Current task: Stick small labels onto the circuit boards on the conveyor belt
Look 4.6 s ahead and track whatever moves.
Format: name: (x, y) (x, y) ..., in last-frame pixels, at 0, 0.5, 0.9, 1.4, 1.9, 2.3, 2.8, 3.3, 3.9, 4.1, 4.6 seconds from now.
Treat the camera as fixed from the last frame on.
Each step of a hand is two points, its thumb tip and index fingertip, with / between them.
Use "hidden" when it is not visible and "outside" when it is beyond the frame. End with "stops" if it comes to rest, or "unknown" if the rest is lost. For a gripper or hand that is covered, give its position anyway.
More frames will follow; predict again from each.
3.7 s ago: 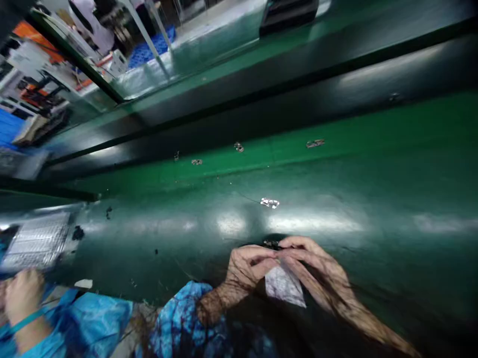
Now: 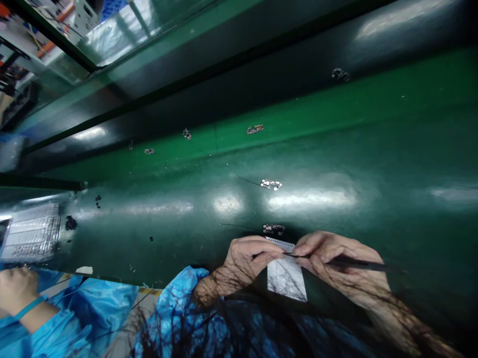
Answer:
white label sheet: (285, 272) (287, 278) (229, 216) (257, 218) (224, 237) (228, 233) (228, 233) (228, 230) (220, 248) (222, 242) (223, 240)
black tweezers: (345, 264) (345, 262) (327, 242) (337, 244) (332, 239) (329, 242) (327, 243) (331, 243) (343, 244) (326, 249) (315, 248)
left hand: (286, 255)/(289, 259) (290, 258)/(290, 255) (248, 233)/(249, 233) (263, 233)/(268, 223) (262, 245)/(273, 248) (267, 238)/(278, 239) (269, 237)/(277, 239) (269, 234)/(276, 234) (257, 246)/(267, 246) (257, 247)/(267, 244) (266, 244)/(271, 241)
right hand: (301, 259)/(315, 269) (303, 258)/(317, 267) (293, 236)/(306, 241) (298, 236)/(311, 241) (296, 233)/(309, 239) (291, 234)/(300, 240) (290, 234)/(297, 241) (293, 233)/(302, 240) (305, 239)/(320, 244) (289, 241)/(302, 247) (282, 241)/(289, 246)

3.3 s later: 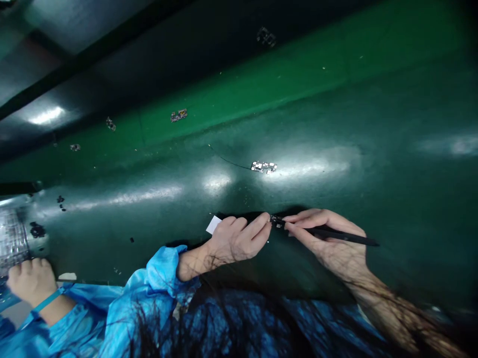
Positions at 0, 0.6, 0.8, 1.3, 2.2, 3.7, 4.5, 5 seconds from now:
white label sheet: (214, 225) (207, 245) (209, 237) (210, 235) (210, 233) (224, 207) (117, 137) (107, 172)
black tweezers: (329, 234) (343, 235) (323, 243) (310, 240) (309, 240) hidden hidden hidden
small dark circuit board with wire: (275, 221) (261, 233) (264, 230) (258, 229) (258, 227) (207, 253) (89, 52) (89, 52)
small gold-patched circuit board with wire: (178, 115) (178, 115) (178, 115) (178, 115) (178, 115) (178, 115) (122, 145) (104, 155)
left hand: (259, 225)/(267, 223) (247, 238)/(257, 235) (247, 238)/(257, 234) (256, 234)/(261, 230) (256, 234)/(263, 230) (240, 179)/(242, 171) (133, 112)/(130, 113) (112, 146)/(110, 148)
right hand: (285, 223)/(296, 231) (300, 230)/(316, 235) (282, 234)/(297, 240) (273, 232)/(282, 239) (273, 230)/(280, 239) unknown

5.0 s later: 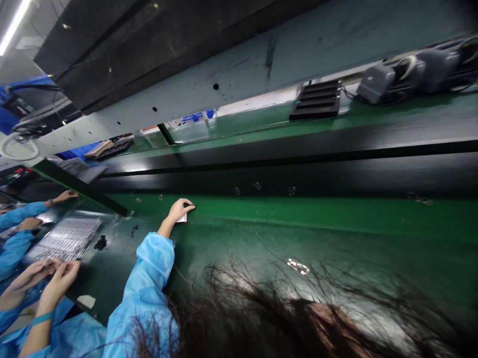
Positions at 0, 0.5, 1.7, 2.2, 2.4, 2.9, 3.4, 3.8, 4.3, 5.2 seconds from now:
white label sheet: (181, 218) (247, 297) (305, 351) (316, 351) (318, 350) (316, 352) (317, 356) (316, 353) (320, 356) (261, 317)
black tweezers: hidden (394, 357) outside outside outside outside outside outside outside outside
small gold-patched circuit board with wire: (193, 208) (302, 316) (305, 322) (305, 322) (305, 322) (305, 322) (305, 322) (305, 322) (305, 322) (310, 323)
left hand: (195, 204)/(192, 205) (307, 339)/(307, 325) (284, 313)/(295, 317) (319, 355)/(314, 343) (319, 354)/(319, 352) outside (321, 349)/(328, 357) (322, 351)/outside (321, 355)/outside (298, 331)/(304, 332)

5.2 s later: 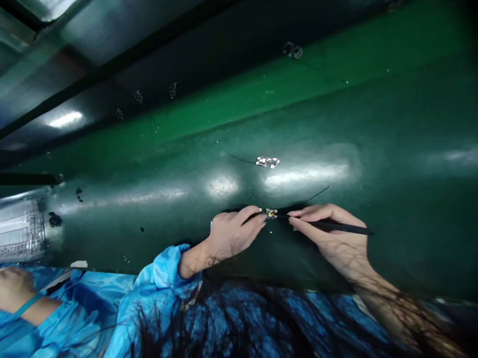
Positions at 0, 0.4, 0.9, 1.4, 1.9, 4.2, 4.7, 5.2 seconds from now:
white label sheet: (228, 226) (213, 222) (213, 222) (212, 222) (213, 223) hidden (270, 228) (270, 238)
black tweezers: (327, 225) (317, 224) (312, 225) (312, 226) (312, 226) hidden hidden (324, 256)
small gold-patched circuit board with wire: (270, 213) (269, 212) (268, 212) (267, 212) (267, 211) (120, 104) stops
right hand: (288, 218)/(301, 224) (279, 218)/(289, 222) (276, 218)/(285, 224) stops

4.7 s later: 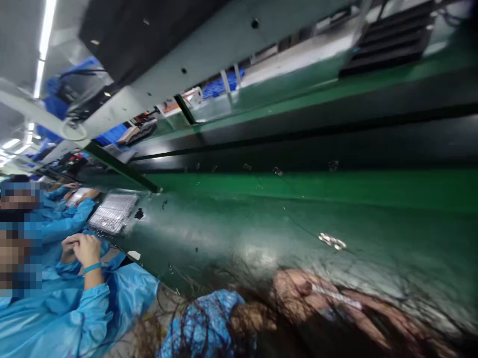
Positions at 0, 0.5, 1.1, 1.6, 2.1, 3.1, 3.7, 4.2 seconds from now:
white label sheet: (335, 296) (333, 301) (338, 305) (333, 296) (336, 296) (336, 302) (335, 298) (289, 258)
black tweezers: hidden (409, 351) outside (413, 317) (447, 352) (445, 342) (454, 346) (451, 305)
left hand: (336, 287)/(328, 274) (339, 297)/(336, 299) (345, 300)/(342, 304) (334, 290)/(336, 296) (331, 290)/(337, 299) (336, 295)/(338, 301) (335, 294)/(335, 298) (318, 234)/(315, 240)

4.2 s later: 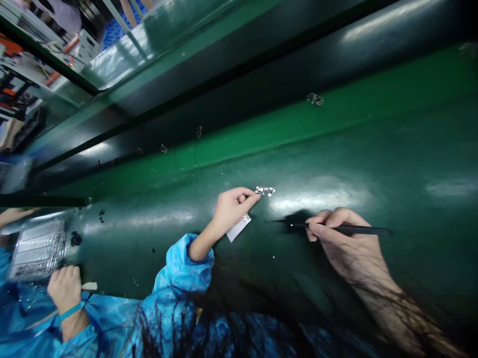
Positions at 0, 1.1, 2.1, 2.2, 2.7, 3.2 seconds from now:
white label sheet: (238, 228) (216, 227) (221, 241) stops
black tweezers: (344, 229) (347, 231) (317, 235) stops
small silvery circuit board with wire: (265, 191) (270, 212) (271, 219) stops
left hand: (255, 196)/(255, 201) (263, 220)/(267, 210) (263, 232)/(272, 231) (263, 231)/(273, 231) (262, 231)/(273, 229) (261, 228)/(274, 229)
right hand: (310, 227)/(329, 231) (311, 226)/(332, 231) (284, 229)/(296, 234) (283, 230)/(294, 235) stops

